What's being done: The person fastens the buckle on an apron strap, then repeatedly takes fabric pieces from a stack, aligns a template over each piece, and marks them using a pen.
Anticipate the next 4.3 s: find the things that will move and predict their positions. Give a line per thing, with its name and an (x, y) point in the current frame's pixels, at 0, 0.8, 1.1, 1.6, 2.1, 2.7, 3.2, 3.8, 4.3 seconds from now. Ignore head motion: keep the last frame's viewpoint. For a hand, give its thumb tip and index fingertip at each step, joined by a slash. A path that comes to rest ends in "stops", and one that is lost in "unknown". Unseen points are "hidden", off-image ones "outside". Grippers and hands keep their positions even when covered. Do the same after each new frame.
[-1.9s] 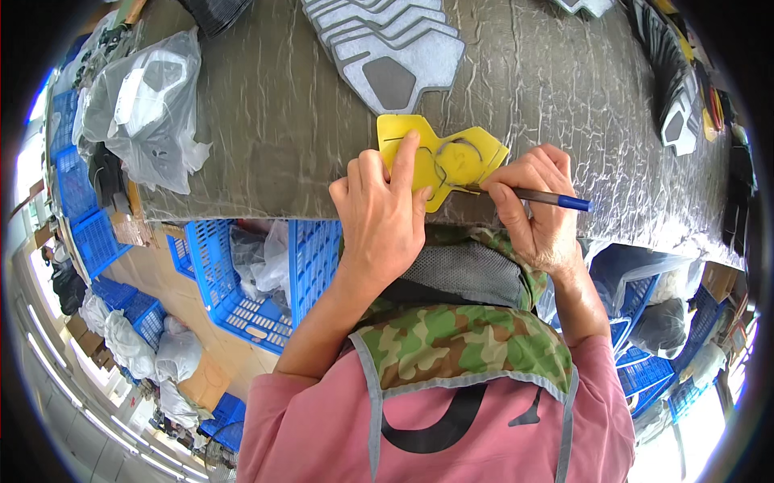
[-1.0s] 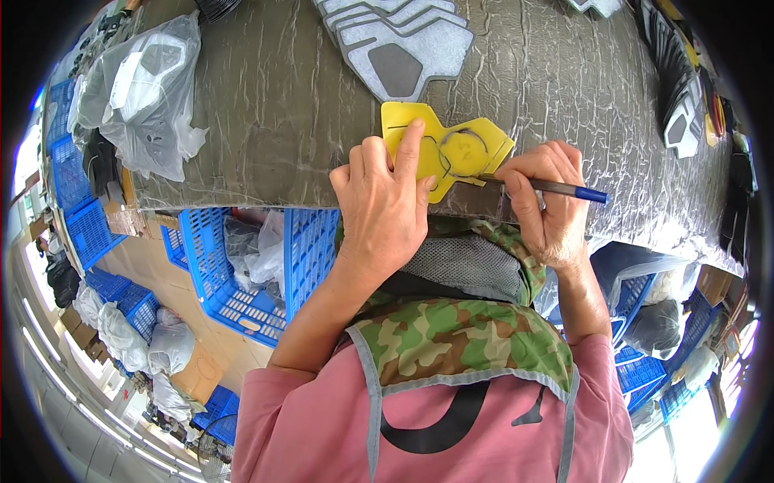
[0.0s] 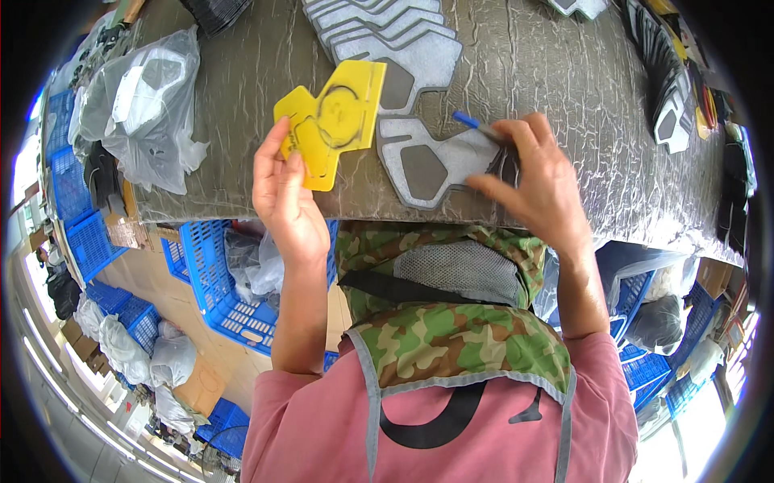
yellow plastic template: (324, 121) (355, 139) (371, 140) (418, 138) (416, 151) stops
pen with blue cap: (484, 129) (469, 14) (449, 49) (480, 118) (467, 147) (469, 150) (466, 143) (471, 140) (544, 121)
grey fabric piece: (435, 161) outside stops
grey fabric piece: (403, 70) (403, 70) (401, 81) (432, 154) hidden hidden hidden hidden hidden
left hand: (294, 155)/(283, 120) (323, 164)/(313, 132) (331, 162)/(325, 132) (393, 160)/(389, 121) (398, 176)/(386, 134) (400, 177)/(388, 133) (405, 179)/(395, 126) stops
right hand: (486, 165)/(503, 129) (470, 49)/(484, 21) (451, 81)/(468, 65) (481, 158)/(487, 116) (467, 185)/(475, 134) (469, 186)/(473, 135) (468, 182)/(473, 131) (477, 165)/(474, 131) (491, 134)/(489, 119)

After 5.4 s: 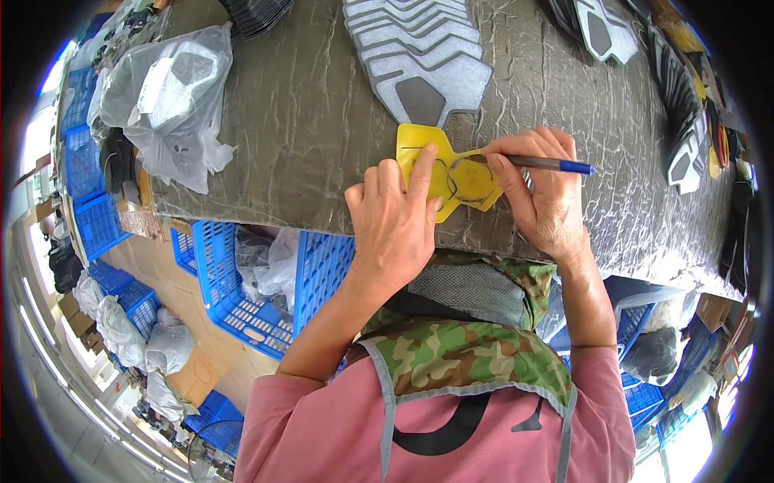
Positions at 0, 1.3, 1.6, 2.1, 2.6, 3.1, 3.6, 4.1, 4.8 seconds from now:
yellow plastic template: (447, 173) (449, 169) (447, 171) (449, 170) (438, 172) (363, 159) (405, 159) (422, 180) (436, 164)
pen with blue cap: (532, 162) (530, 215) (528, 215) (540, 216) (564, 171) (546, 133) (505, 43) (466, 64) (533, 139)
grey fabric piece: hidden hidden hidden hidden (464, 171) (483, 157) (604, 34) stops
grey fabric piece: (432, 87) (432, 87) (432, 87) (432, 87) (432, 87) (432, 87) (432, 87) (432, 91) (473, 151)
left hand: (431, 201)/(430, 148) (431, 199)/(429, 147) (431, 200)/(429, 147) (432, 200)/(430, 146) (407, 189)/(401, 147) (338, 181)/(330, 152) (366, 175)/(371, 151) (384, 186)/(394, 165) (400, 183)/(403, 150)
right hand: (491, 160)/(493, 153) (487, 206)/(491, 199) (487, 206)/(490, 200) (500, 204)/(499, 199) (530, 174)/(530, 162) (540, 148)/(552, 133) (514, 72)/(523, 51) (458, 116)/(486, 70) (524, 174)/(529, 152)

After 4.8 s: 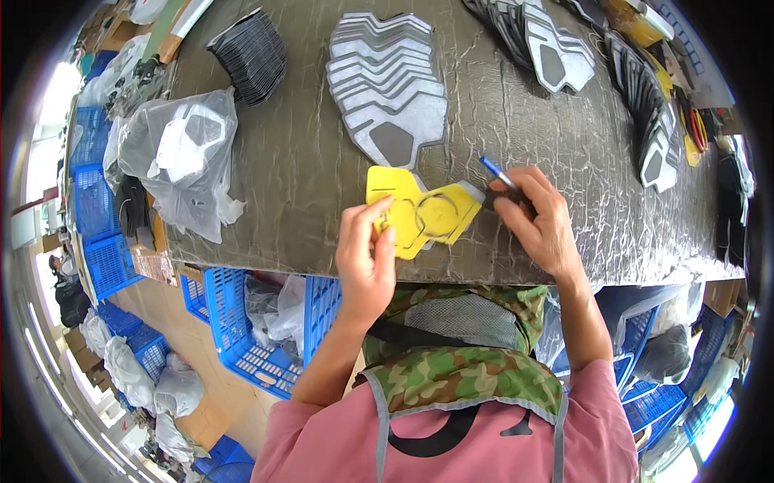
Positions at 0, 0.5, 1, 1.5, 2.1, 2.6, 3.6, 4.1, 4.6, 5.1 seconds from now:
pen with blue cap: (503, 178) (472, 206) (472, 210) (473, 206) (471, 205) (471, 205) (489, 196) (500, 188) (524, 210) (504, 232)
left hand: (388, 232)/(388, 203) (412, 236)/(407, 200) (416, 239)/(407, 200) (414, 235)/(408, 195) (421, 237)/(408, 195) (421, 238)/(413, 190) unknown
right hand: (497, 211)/(501, 190) (476, 243)/(482, 202) (479, 241)/(481, 203) (476, 237)/(479, 198) (478, 235)/(477, 196) (477, 237)/(478, 198) (459, 199)/(459, 193) (473, 185)/(474, 184) (495, 206)/(499, 206) (469, 233)/(473, 226)

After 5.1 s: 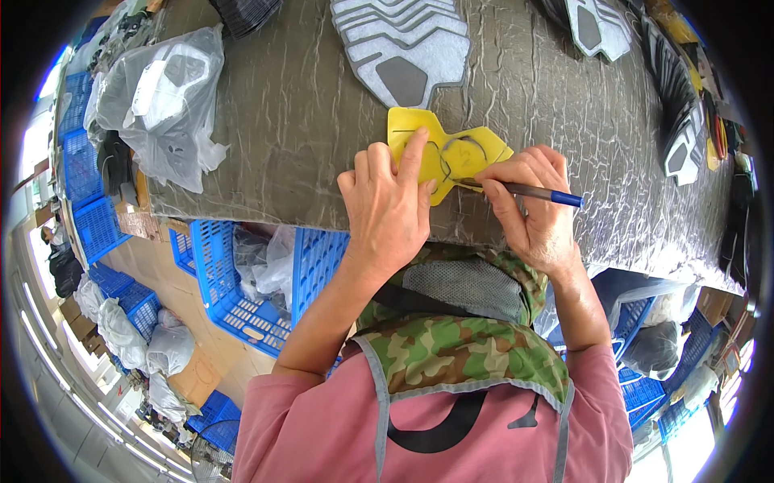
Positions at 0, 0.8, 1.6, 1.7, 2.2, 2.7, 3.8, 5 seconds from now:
yellow plastic template: (443, 155) (349, 137) (412, 162) (411, 162) (430, 160) (432, 167) (432, 163) (438, 163)
pen with blue cap: (525, 190) (494, 131) (461, 27) (467, 42) (502, 129) (481, 163) (482, 160) (552, 141)
grey fabric piece: hidden (446, 163) (602, 26) stops
grey fabric piece: (412, 69) (412, 69) (415, 68) (416, 73) (455, 154) hidden hidden hidden
left hand: (426, 186)/(421, 132) (322, 165)/(317, 130) (379, 180)/(381, 151) (378, 180)/(378, 150) (398, 177)/(405, 141) (410, 189)/(408, 141) (417, 190)/(411, 136) (420, 197)/(410, 135)
right hand: (485, 186)/(491, 179) (493, 170)/(512, 144) (456, 69)/(477, 38) (464, 76)/(482, 55) (505, 165)/(512, 136) (481, 201)/(492, 154) (481, 197)/(490, 150) (502, 154)/(507, 142)

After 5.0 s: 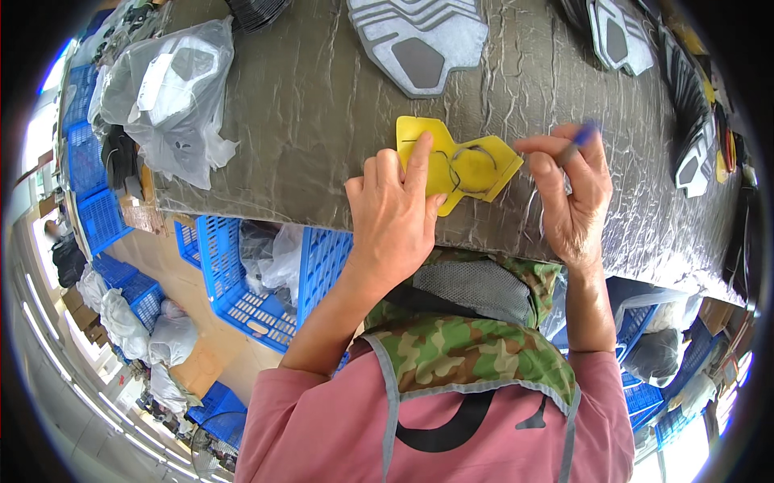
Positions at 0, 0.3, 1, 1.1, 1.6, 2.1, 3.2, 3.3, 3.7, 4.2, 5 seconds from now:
yellow plastic template: (452, 165) (449, 164) (450, 164) (448, 165) (450, 164) (450, 163) (377, 150) (383, 155) (401, 159) (408, 155) (451, 186)
pen with blue cap: (568, 150) (529, 153) (542, 157) (545, 162) (548, 205) (535, 207) (580, 122) (673, 89) outside (469, 69) (501, 164)
grey fabric piece: hidden hidden hidden hidden hidden hidden (501, 138) (587, 73) (619, 44) stops
grey fabric piece: (431, 52) (431, 52) (431, 52) (431, 52) (431, 52) (431, 52) (431, 52) (431, 52) (431, 52) (442, 123) (447, 160)
left hand: (434, 199)/(425, 136) (436, 198)/(426, 138) (436, 198)/(426, 138) (435, 198)/(425, 138) (435, 196)/(424, 137) (434, 197)/(424, 136) (350, 171)/(336, 141) (352, 173)/(342, 147) (364, 177)/(361, 157) (372, 175)/(373, 157) (427, 214)/(431, 173)
right hand: (519, 161)/(524, 148) (492, 152)/(494, 145) (508, 148)/(513, 146) (516, 150)/(517, 148) (508, 194)/(515, 191) (494, 196)/(499, 192) (565, 130)/(574, 119) (637, 88)/(640, 84) outside (460, 107)/(478, 50) (501, 218)/(509, 157)

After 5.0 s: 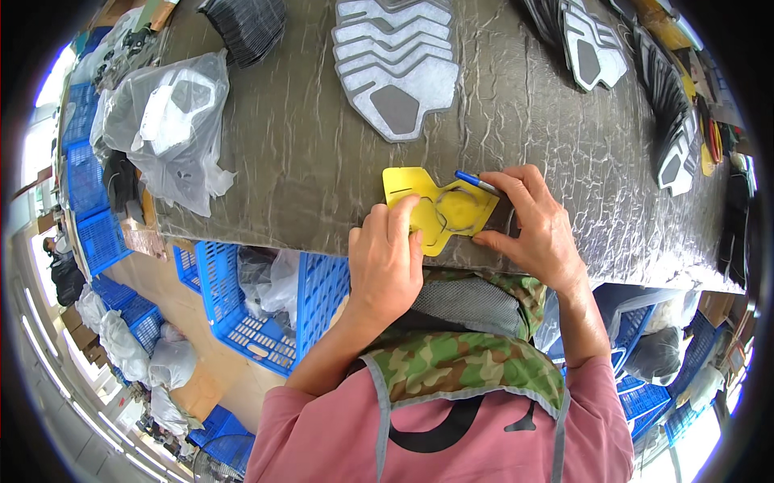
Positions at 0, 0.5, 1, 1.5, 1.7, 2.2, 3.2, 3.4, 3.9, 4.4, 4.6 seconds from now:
yellow plastic template: (435, 209) (427, 188) (429, 192) (429, 194) (429, 194) (427, 195) (429, 190) stops
pen with blue cap: (481, 185) (476, 176) (476, 176) (473, 187) (474, 188) (475, 193) (478, 180) (477, 179) (476, 179) (557, 199) (510, 198)
grey fabric piece: (428, 186) (432, 208) hidden hidden hidden hidden hidden hidden hidden hidden hidden
left hand: (414, 236)/(416, 198) (409, 219)/(406, 178) (414, 223)/(402, 172) (415, 224)/(404, 171) (416, 225)/(404, 173) (415, 224)/(402, 175) (417, 223)/(409, 169) stops
right hand: (484, 236)/(489, 178) (471, 221)/(483, 166) (476, 222)/(483, 166) (478, 227)/(484, 171) (478, 227)/(484, 171) (478, 228)/(485, 173) (481, 209)/(483, 170) (481, 204)/(480, 169) (479, 200)/(478, 167) (508, 190)/(510, 177) (476, 196)/(481, 187)

